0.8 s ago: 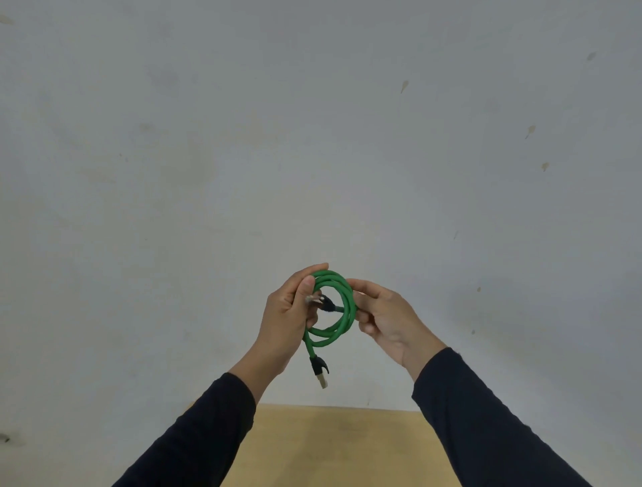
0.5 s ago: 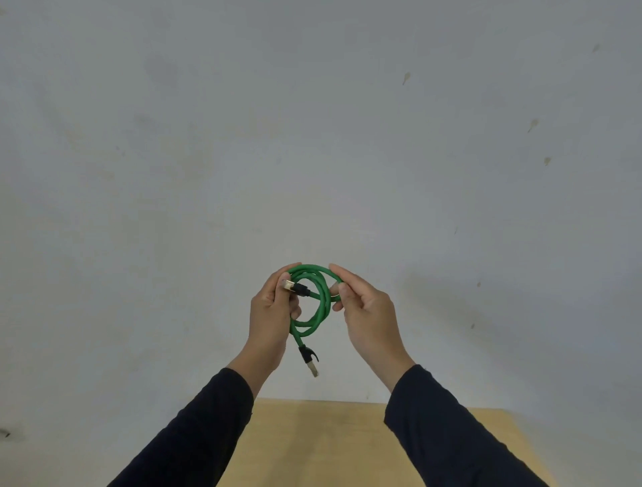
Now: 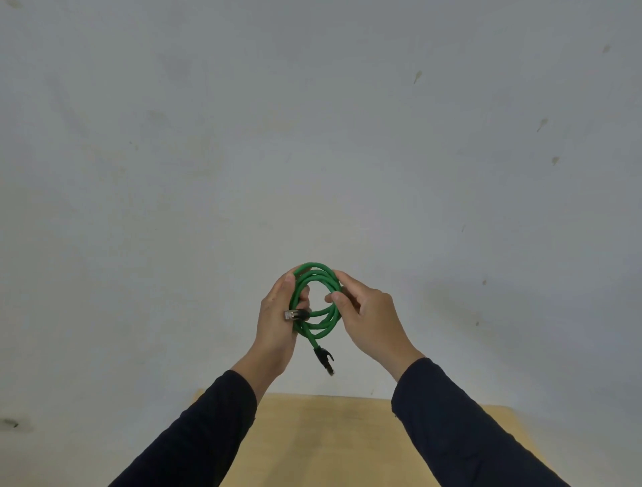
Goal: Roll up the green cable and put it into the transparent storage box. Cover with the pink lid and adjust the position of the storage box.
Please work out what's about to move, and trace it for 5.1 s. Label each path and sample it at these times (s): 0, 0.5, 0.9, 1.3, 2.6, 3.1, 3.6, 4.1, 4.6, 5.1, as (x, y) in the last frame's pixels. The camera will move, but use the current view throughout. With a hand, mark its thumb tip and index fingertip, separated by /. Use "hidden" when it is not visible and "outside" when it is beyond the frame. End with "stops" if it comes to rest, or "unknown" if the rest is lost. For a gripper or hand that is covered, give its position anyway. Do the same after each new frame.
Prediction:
green cable coil: (316, 301) (347, 364) outside outside outside outside outside outside hidden hidden
left hand: (291, 275)/(314, 269) (326, 336)/(346, 333) (342, 456)/(358, 448) outside outside outside outside outside outside outside
right hand: (336, 290)/(325, 268) (365, 350)/(365, 317) (385, 477)/(377, 450) outside outside outside outside outside outside outside

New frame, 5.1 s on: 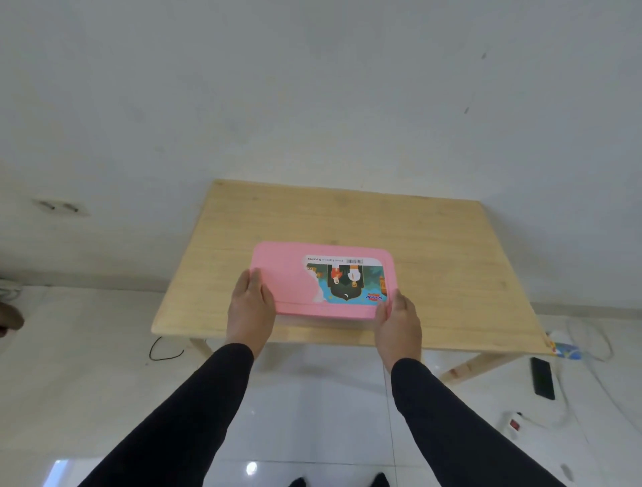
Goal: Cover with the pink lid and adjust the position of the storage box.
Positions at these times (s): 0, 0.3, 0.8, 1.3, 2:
pink lid with sticker: (323, 280) (323, 278) (323, 277) (336, 223) (343, 183)
transparent storage box: (323, 319) (323, 319) (321, 315) (335, 257) (341, 211)
left hand: (262, 283)/(260, 271) (262, 281)/(259, 267) (262, 279)/(259, 259) (278, 222)/(275, 207) (294, 179)/(291, 169)
right hand: (386, 301)/(392, 290) (385, 300)/(392, 290) (379, 295)/(382, 274) (389, 235)/(390, 221) (383, 193)/(385, 183)

